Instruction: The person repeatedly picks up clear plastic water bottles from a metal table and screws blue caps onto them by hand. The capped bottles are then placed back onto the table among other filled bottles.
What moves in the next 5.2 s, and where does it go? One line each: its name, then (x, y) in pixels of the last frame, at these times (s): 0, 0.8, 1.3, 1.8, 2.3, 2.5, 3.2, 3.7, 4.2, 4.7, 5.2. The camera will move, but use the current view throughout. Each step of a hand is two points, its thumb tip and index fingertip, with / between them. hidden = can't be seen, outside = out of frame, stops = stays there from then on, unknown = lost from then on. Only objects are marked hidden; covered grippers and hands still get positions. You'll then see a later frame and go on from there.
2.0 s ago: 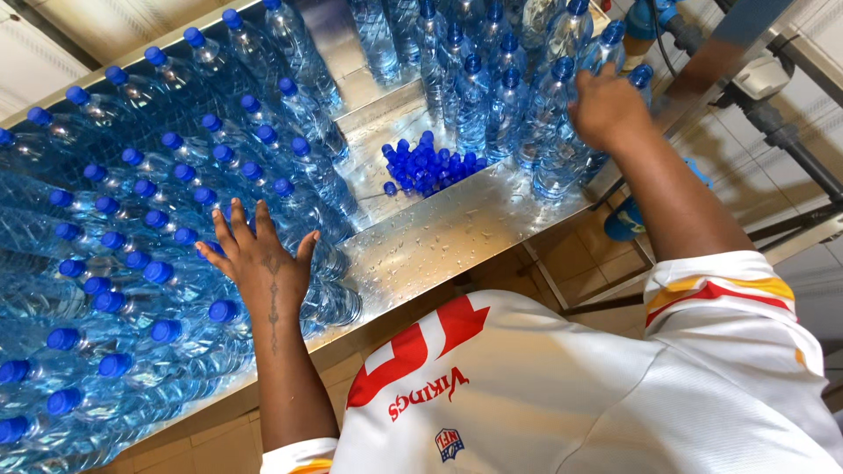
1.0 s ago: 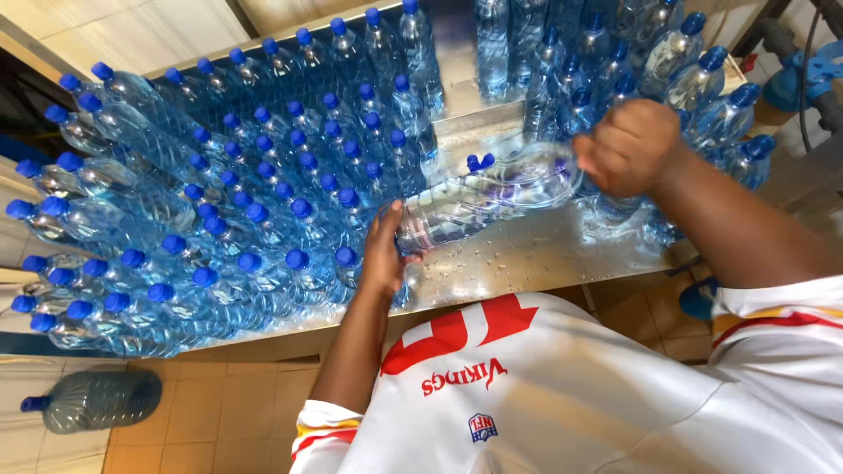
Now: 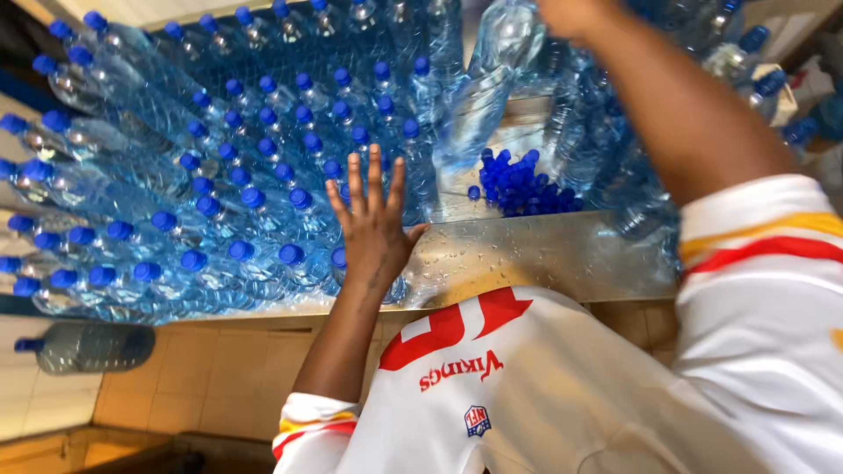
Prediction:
clear water bottle with blue cap: (487, 82) (481, 33) (476, 44) stops
clear water bottle with blue cap: hidden (522, 18) (522, 18) (517, 38) (497, 97) (474, 194) (451, 251) (452, 263) (451, 265) (463, 266) (468, 211)
left hand: (428, 227)/(397, 158) (405, 220)/(359, 176) (405, 215)/(358, 171) (399, 214)/(356, 181) (453, 233)/(435, 193) (495, 236)/(439, 185) (479, 276)/(457, 224) (475, 280)/(460, 233) (471, 280)/(457, 231) (416, 247)/(452, 251) (406, 229)/(369, 197)
right hand: (523, 7)/outside (483, 75)/(504, 57) (465, 194)/(462, 186) outside (498, 67)/(502, 58) (467, 141)/(477, 142) (415, 206)/(411, 211) (419, 226)/(418, 232) (441, 231)/(435, 222) (485, 246)/(478, 245) (586, 188)/(575, 153)

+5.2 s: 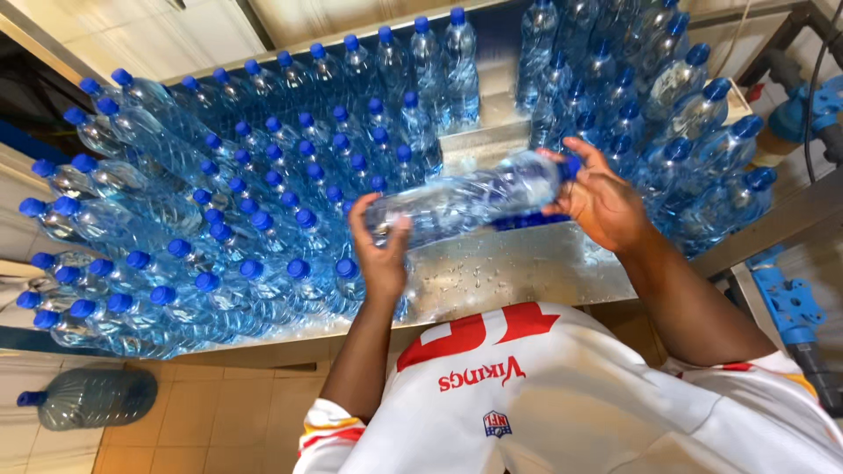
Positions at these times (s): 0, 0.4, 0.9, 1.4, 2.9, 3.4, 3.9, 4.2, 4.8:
clear water bottle with blue cap: (468, 200) (453, 196) (433, 210) (463, 169) (451, 124) stops
clear water bottle with blue cap: hidden hidden hidden hidden hidden (628, 205) (638, 200) (625, 222) (509, 234)
pile of blue bottle caps: (529, 219) (529, 219) (529, 219) (529, 219) (527, 194) (521, 193) (526, 185) stops
left hand: (412, 224)/(376, 198) (350, 227)/(353, 220) (338, 233)/(336, 221) (452, 247)/(411, 211) (480, 245)/(455, 200) (485, 260)/(469, 216) (527, 263)/(517, 229) (525, 253)/(519, 239) (448, 242)/(449, 248)
right hand: (574, 173)/(560, 144) (541, 159)/(555, 139) (532, 164)/(527, 154) (511, 77)/(506, 86) (466, 188)/(468, 170) (505, 201)/(506, 189) (658, 128)/(676, 113) (615, 184)/(634, 182) (573, 199)/(570, 184)

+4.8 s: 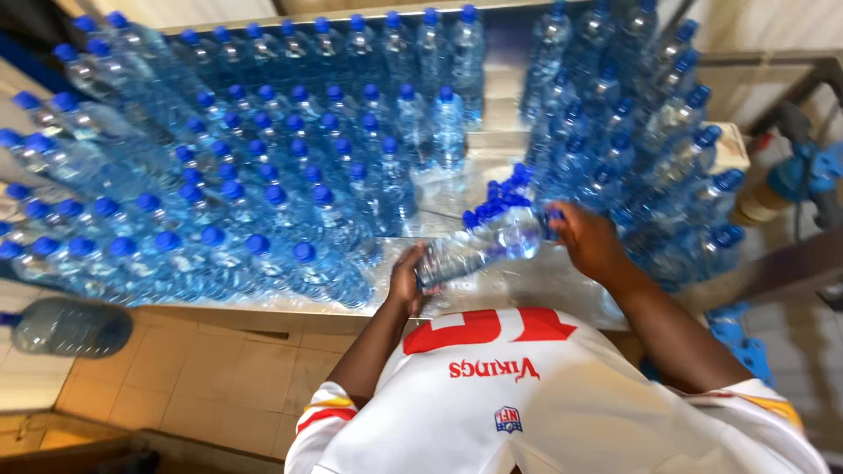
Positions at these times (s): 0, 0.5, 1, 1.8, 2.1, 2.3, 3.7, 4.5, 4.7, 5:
clear water bottle with blue cap: (485, 246) (478, 252) (469, 207) (416, 156) stops
clear water bottle with blue cap: hidden hidden hidden hidden hidden hidden (503, 233) (478, 234) (477, 236) (466, 171)
pile of blue bottle caps: (502, 199) (502, 199) (502, 199) (502, 199) (502, 199) (520, 189) (504, 188) stops
left hand: (423, 244)/(424, 249) (421, 241)/(424, 246) (442, 253)/(408, 213) (461, 286)/(436, 231) (465, 285)/(439, 230) (461, 286)/(438, 230) (439, 220)/(431, 211) (414, 219)/(418, 234) (428, 229)/(417, 208) (433, 237)/(411, 205)
right hand: (550, 224)/(552, 208) (543, 242)/(556, 223) (545, 163)/(546, 196) (421, 177)/(438, 162) (462, 215)/(461, 212) (474, 214)/(475, 215) (565, 200)/(562, 210) (558, 216)/(558, 219) (551, 214)/(548, 245) (497, 127)/(500, 136)

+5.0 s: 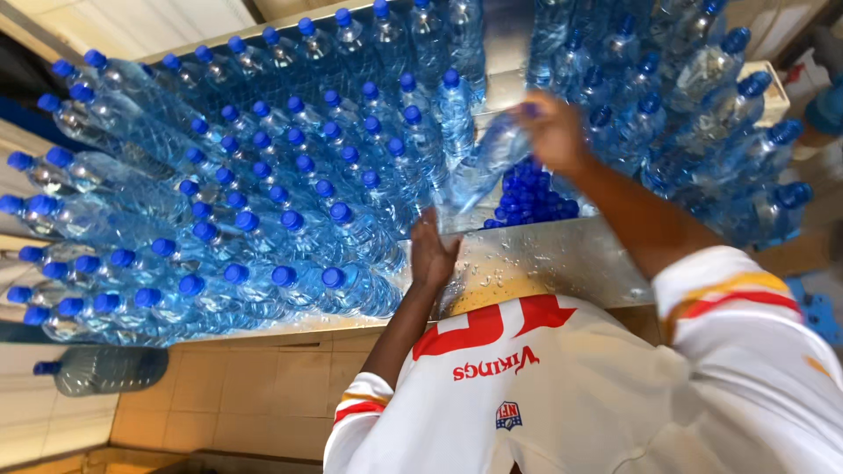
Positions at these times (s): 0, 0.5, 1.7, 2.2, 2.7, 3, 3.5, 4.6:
clear water bottle with blue cap: (485, 165) (474, 154) (464, 147) stops
clear water bottle with blue cap: (593, 145) (593, 145) (593, 145) (573, 158) (573, 174) (534, 206) (510, 232) (454, 183)
left hand: (461, 239)/(432, 209) (480, 229)/(474, 220) (547, 193)/(554, 177) (527, 196)/(518, 191) (490, 202)/(499, 212) (469, 206)/(468, 201) (444, 230)/(444, 231) (468, 200)/(474, 199)
right hand: (516, 116)/(519, 124) (460, 129)/(475, 97) (569, 189)/(576, 181) (562, 130)/(580, 110) (566, 145)/(588, 152) (606, 164)/(596, 172) (566, 184)/(568, 181) (441, 161)/(459, 149)

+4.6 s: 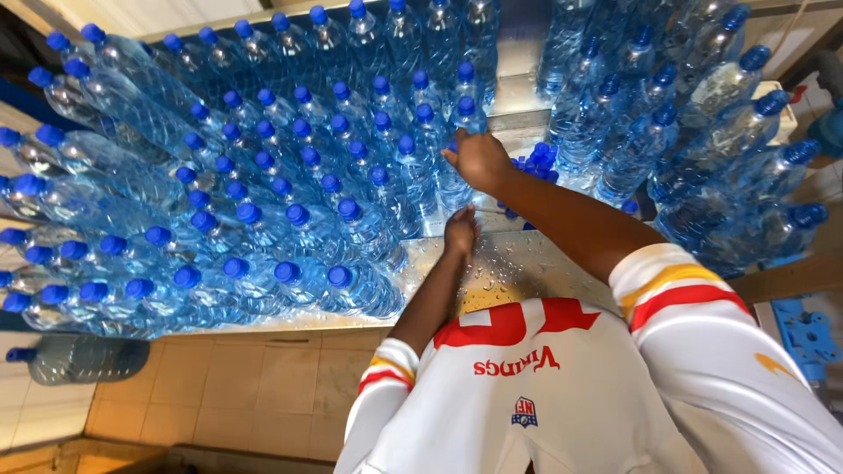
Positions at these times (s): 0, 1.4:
clear water bottle with blue cap: (635, 154) (619, 169)
left hand: (467, 197)/(472, 197) (491, 218)/(489, 216)
right hand: (443, 154)/(462, 144) (615, 141)/(630, 132)

